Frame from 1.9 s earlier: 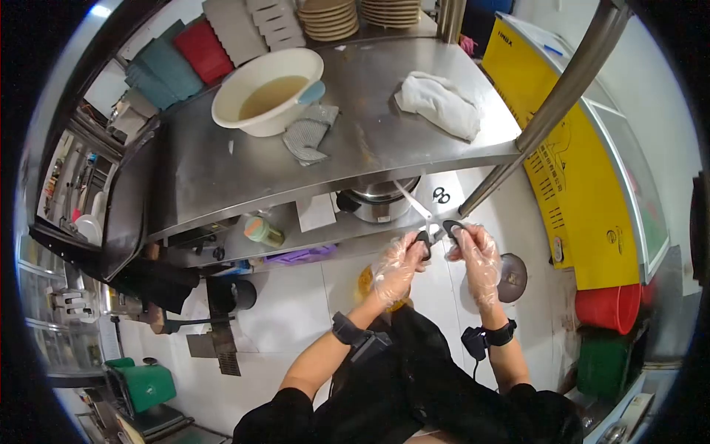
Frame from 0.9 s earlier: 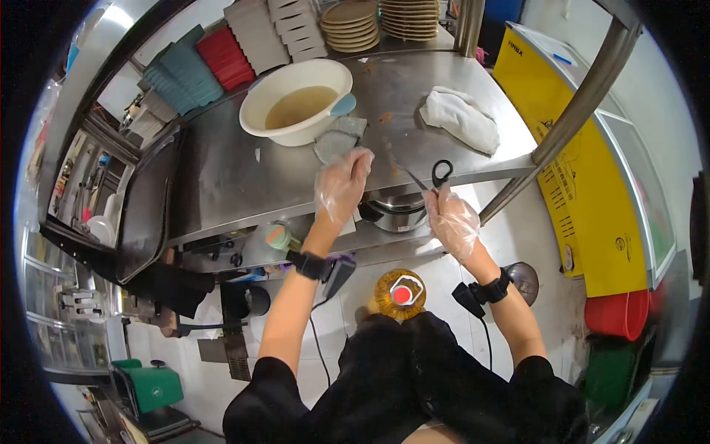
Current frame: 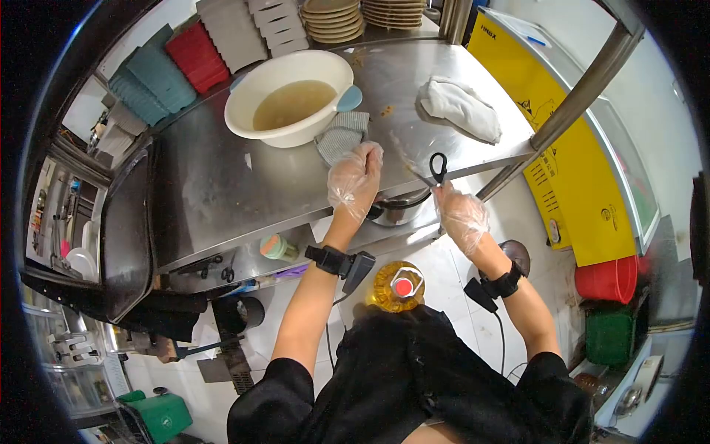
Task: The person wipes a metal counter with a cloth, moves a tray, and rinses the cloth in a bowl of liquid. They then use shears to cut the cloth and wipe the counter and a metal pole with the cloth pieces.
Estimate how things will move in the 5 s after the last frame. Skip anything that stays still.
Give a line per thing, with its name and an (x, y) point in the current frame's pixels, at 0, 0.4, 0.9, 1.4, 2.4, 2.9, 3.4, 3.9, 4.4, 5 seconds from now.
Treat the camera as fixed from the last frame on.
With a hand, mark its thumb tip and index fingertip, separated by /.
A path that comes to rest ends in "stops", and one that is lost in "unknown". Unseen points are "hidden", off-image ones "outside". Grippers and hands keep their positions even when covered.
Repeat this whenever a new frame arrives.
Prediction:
black-handled scissors: (437, 181) (437, 178) (437, 181) (438, 180) (434, 176) (438, 177) (437, 185) (497, 176) (553, 190) (546, 157)
white cloth: (460, 109) (460, 109) (460, 109) (460, 109) (460, 109) (460, 109) (460, 109) (460, 109) (463, 111) (426, 143)
left hand: (378, 151)/(376, 149) (385, 148)/(379, 149) (383, 147)/(377, 149) (383, 148)/(377, 147) (385, 148)/(378, 147) (383, 149)/(377, 147) (393, 157)/(389, 155) (455, 128)/(445, 109) (476, 133)/(479, 105) (451, 159)/(433, 135)
right hand: (436, 189)/(445, 194) (434, 190)/(443, 191) (433, 192)/(443, 194) (435, 191)/(445, 191) (432, 186)/(443, 186) (437, 187)/(447, 187) (434, 190)/(438, 200) (495, 188)/(499, 181) (547, 195)/(548, 200) (543, 173)/(547, 164)

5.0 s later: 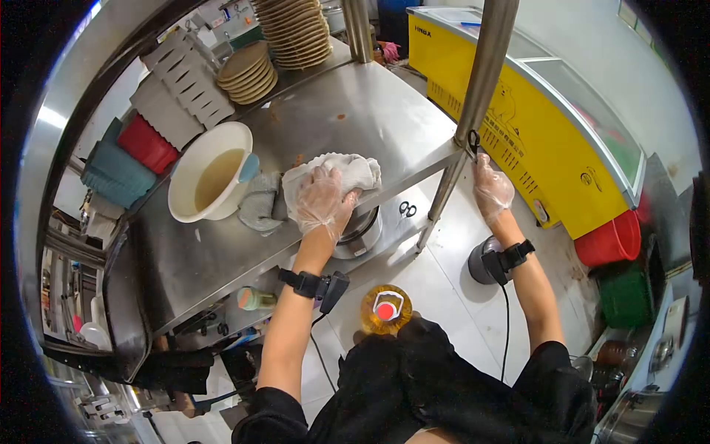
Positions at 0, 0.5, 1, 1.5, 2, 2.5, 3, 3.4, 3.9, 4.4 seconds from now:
black-handled scissors: (475, 150) (463, 160) (474, 157) (465, 165) (457, 178) (463, 172) (465, 166) (463, 171) (467, 175) (469, 175)
left hand: (355, 192)/(334, 173) (353, 191)/(334, 169) (352, 192)/(334, 171) (352, 192)/(333, 171) (449, 175)/(447, 191) (447, 156)/(453, 171) (446, 154)/(451, 167) (445, 161)/(452, 180) (454, 165)/(459, 185) (455, 165)/(462, 182)
right hand: (476, 168)/(479, 156) (472, 174)/(474, 173) (478, 170)/(482, 173) (472, 182)/(472, 175) (472, 195)/(456, 167) (468, 181)/(457, 162) (467, 175)/(459, 160) (469, 185)/(458, 163) (476, 186)/(461, 162) (479, 187)/(464, 164)

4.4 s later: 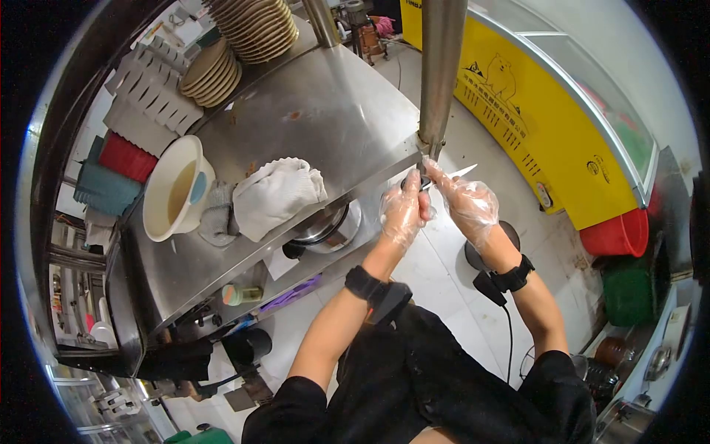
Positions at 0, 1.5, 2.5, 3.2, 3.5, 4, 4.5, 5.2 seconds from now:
black-handled scissors: (434, 179) (435, 184) (441, 163) (433, 161) (423, 169) (401, 201) (392, 202) (374, 196)
left hand: (415, 169)/(423, 189) (419, 176)/(427, 200) (448, 166)/(443, 186) (313, 168)/(301, 160) (315, 169)/(303, 161) (310, 192)/(294, 173) (302, 199)/(283, 177) (307, 201)/(286, 175)
right hand: (448, 191)/(428, 166) (456, 192)/(430, 167) (455, 177)/(447, 163) (438, 182)/(435, 167) (422, 189)/(422, 178) (396, 213)/(397, 203) (382, 203)/(378, 203) (369, 212)/(385, 215)

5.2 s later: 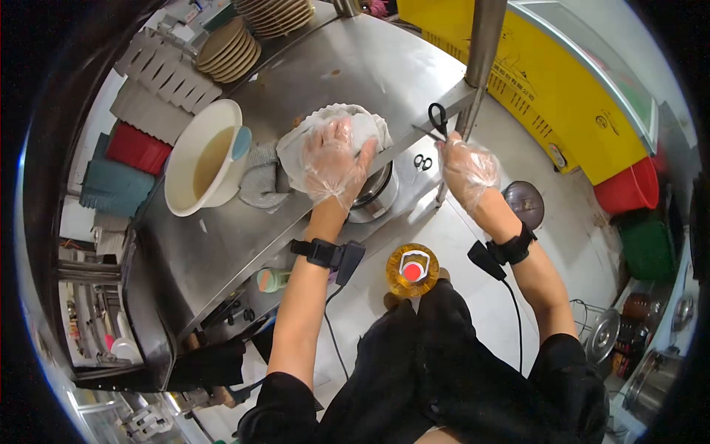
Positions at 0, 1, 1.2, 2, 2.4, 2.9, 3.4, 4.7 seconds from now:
black-handled scissors: (440, 132) (442, 149) (442, 151) (430, 148) (428, 151) (431, 154) (422, 158) (429, 152)
white cloth: (332, 144) (333, 147) (336, 145) (343, 143) stops
right hand: (438, 147)/(452, 151) (433, 155)/(442, 163) (435, 151)/(431, 153) (417, 145)/(414, 143) stops

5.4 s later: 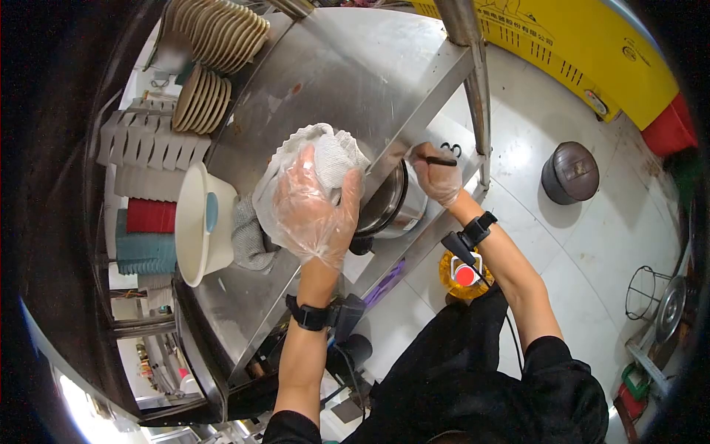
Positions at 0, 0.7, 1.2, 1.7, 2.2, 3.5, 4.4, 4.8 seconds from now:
black-handled scissors: (429, 159) (461, 117) (461, 120) (470, 109) (441, 141) (259, 372) (263, 374) (261, 362)
white cloth: (308, 182) (308, 181) (316, 164) (316, 163) (309, 165) (262, 393) (278, 386) (289, 378)
left hand: (357, 171)/(309, 148) (354, 168)/(313, 145) (362, 149)/(328, 127) (363, 147)/(326, 126) (349, 177)/(308, 149) (255, 393)/(257, 377) (257, 397)/(261, 373) (263, 393)/(269, 368)
right hand: (412, 154)/(414, 151) (443, 117)/(440, 119) (445, 117)/(443, 116) (447, 120)/(451, 114) (438, 177)/(434, 167) (269, 389)/(278, 373) (265, 388)/(290, 387) (267, 377)/(288, 371)

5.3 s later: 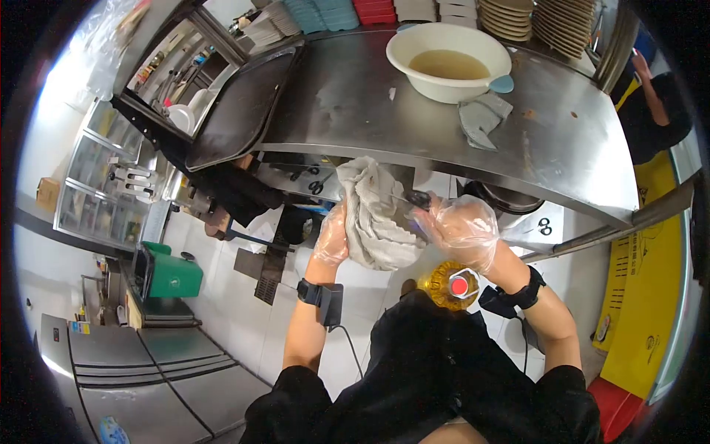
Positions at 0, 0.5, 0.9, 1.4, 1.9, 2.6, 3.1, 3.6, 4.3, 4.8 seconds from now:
black-handled scissors: (419, 203) (383, 217) (436, 196) (598, 230) (615, 256) (623, 285) (621, 279) (635, 245) (613, 236) (597, 232)
white cloth: (377, 214) (343, 241) (317, 177) (558, 97) (574, 155) (611, 149) (618, 192) (554, 152) stops
left hand: (344, 194)/(367, 184) (314, 224)/(333, 213) (300, 179)/(295, 158) (567, 114)/(553, 91) (572, 170)/(584, 153) (606, 154)/(613, 150) (616, 194)/(623, 198) (542, 156)/(561, 149) stops
right hand: (418, 217)/(430, 210) (389, 219)/(393, 212) (432, 210)/(446, 207) (592, 230)/(577, 236) (614, 254)/(597, 256) (615, 286)/(611, 284) (621, 276)/(608, 276) (630, 249)/(630, 251) (605, 246)/(606, 250) (592, 240)/(593, 246)

